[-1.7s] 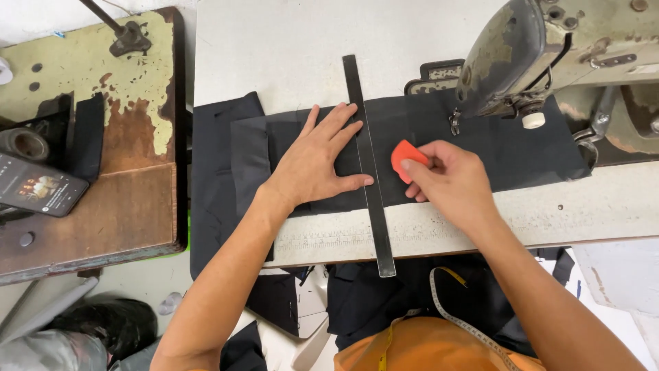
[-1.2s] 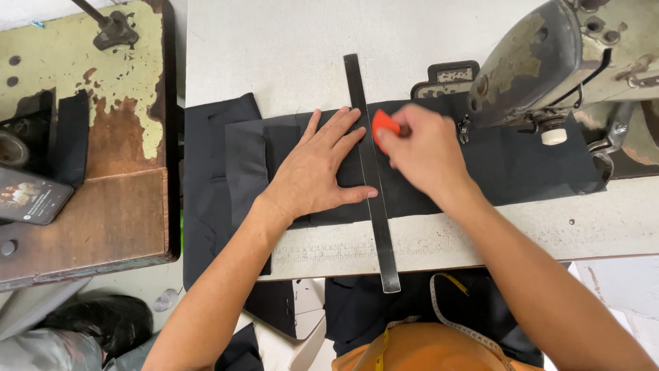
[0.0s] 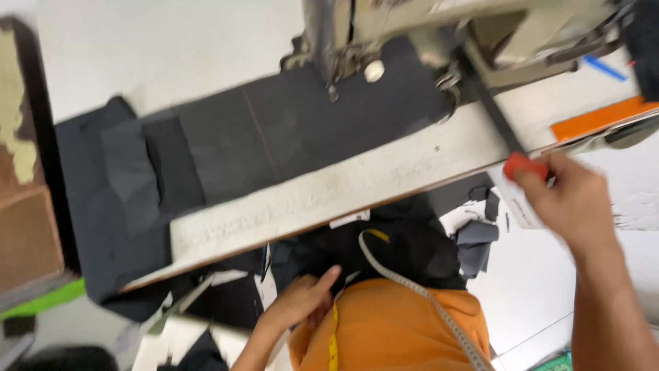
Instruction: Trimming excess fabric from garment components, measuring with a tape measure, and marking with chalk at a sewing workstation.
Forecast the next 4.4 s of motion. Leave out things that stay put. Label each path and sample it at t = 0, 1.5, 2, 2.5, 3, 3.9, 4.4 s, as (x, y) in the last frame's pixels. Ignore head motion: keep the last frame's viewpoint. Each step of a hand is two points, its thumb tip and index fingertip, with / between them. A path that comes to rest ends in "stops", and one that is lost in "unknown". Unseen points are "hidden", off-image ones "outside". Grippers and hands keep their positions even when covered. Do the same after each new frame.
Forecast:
black metal ruler: (492, 108) (488, 92) stops
red tailor's chalk: (523, 167) hidden (363, 145) (368, 143) (366, 139) (372, 141) (360, 132)
yellow and white tape measure: (379, 268) (330, 227) (278, 180) (281, 186) (286, 182) (284, 215) (282, 216)
left hand: (338, 267)/(326, 316) (331, 219)/(335, 213) (258, 173)/(256, 181) (260, 171)/(259, 177) (263, 171)/(257, 179) (335, 169)/(344, 150) (341, 172)/(345, 150)
right hand: (515, 169)/(529, 183) (366, 185)/(360, 191) (338, 147)/(336, 152) (344, 143)/(343, 149) (344, 145)/(353, 152) (365, 136)/(366, 129) (353, 136)/(360, 136)

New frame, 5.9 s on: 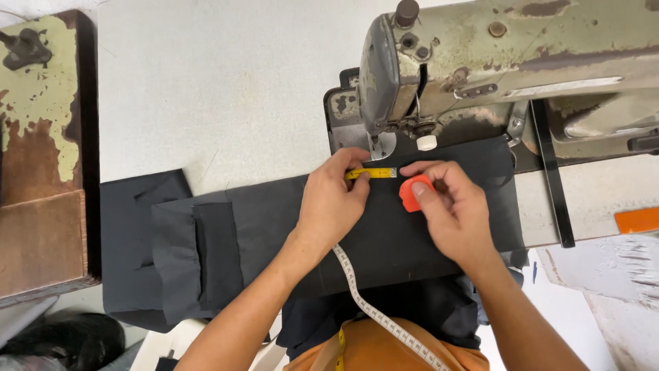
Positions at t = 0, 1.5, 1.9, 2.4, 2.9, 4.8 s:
red tailor's chalk: (415, 193) (394, 208) (394, 207) (404, 161) (397, 150) (611, 188)
yellow and white tape measure: (342, 256) (291, 241) (297, 225) (299, 218) (299, 216) (314, 175)
left hand: (362, 176)/(365, 156) (267, 184)/(273, 184) (361, 194)/(368, 176) (388, 204)/(379, 169) (388, 203)/(377, 168) unknown
right hand: (419, 182)/(420, 190) (383, 201)/(390, 205) (386, 201)/(387, 206) (401, 153)/(407, 156) (390, 148)/(397, 157) outside

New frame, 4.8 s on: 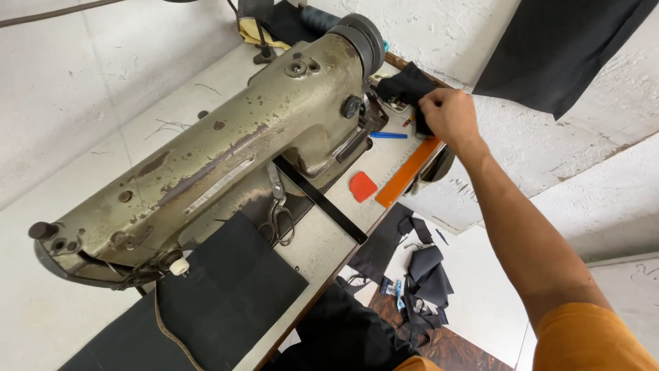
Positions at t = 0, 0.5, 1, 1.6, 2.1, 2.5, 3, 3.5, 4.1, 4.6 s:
yellow and white tape measure: (165, 330) (190, 354) outside stops
dark garment panel with long pocket strip: (154, 335) (154, 335) (154, 335) outside outside outside outside outside outside outside
small black fabric piece: (410, 91) (419, 128) (262, 323) (255, 311) (234, 325) (242, 323) (214, 337) (227, 333) (220, 331) (212, 328)
right hand: (423, 103)/(421, 102) (418, 108)/(434, 119) (271, 312)/(253, 294) (266, 303)/(248, 279) (251, 328)/(232, 293) (260, 338)/(243, 298) (228, 331)/(210, 313) (224, 327)/(211, 313) (209, 319)/(195, 302) (202, 319)/(191, 302)

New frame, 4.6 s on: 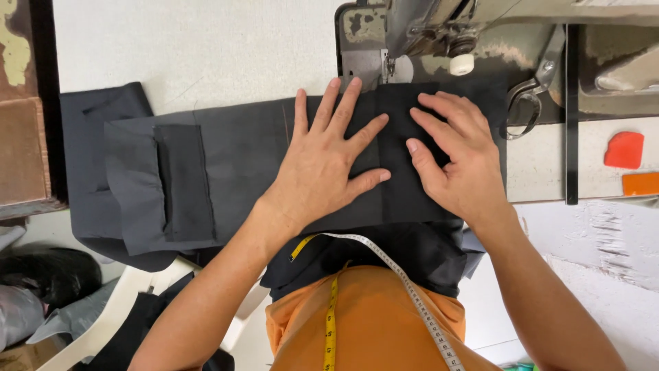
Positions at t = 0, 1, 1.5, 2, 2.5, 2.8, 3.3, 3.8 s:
dark garment panel with long pocket strip: (273, 170) (275, 170) (274, 166) (295, 171) (305, 158) (307, 147) (318, 162) (309, 162)
small black fabric piece: (410, 155) (412, 153) (410, 151) (415, 154) (419, 146) (422, 135) stops
left hand: (392, 173)/(387, 115) (400, 175)/(392, 113) (395, 175)/(386, 113) (384, 98)/(377, 61) (378, 39)/(370, 44) (374, 28)/(376, 30) (409, 94)/(382, 43) (409, 114)/(380, 46)
right hand: (412, 139)/(412, 114) (413, 137)/(413, 110) (410, 138)/(411, 110) (404, 146)/(406, 118) (411, 137)/(416, 110) (416, 124)/(421, 97) (419, 128)/(423, 98) (575, 106)/(573, 89)

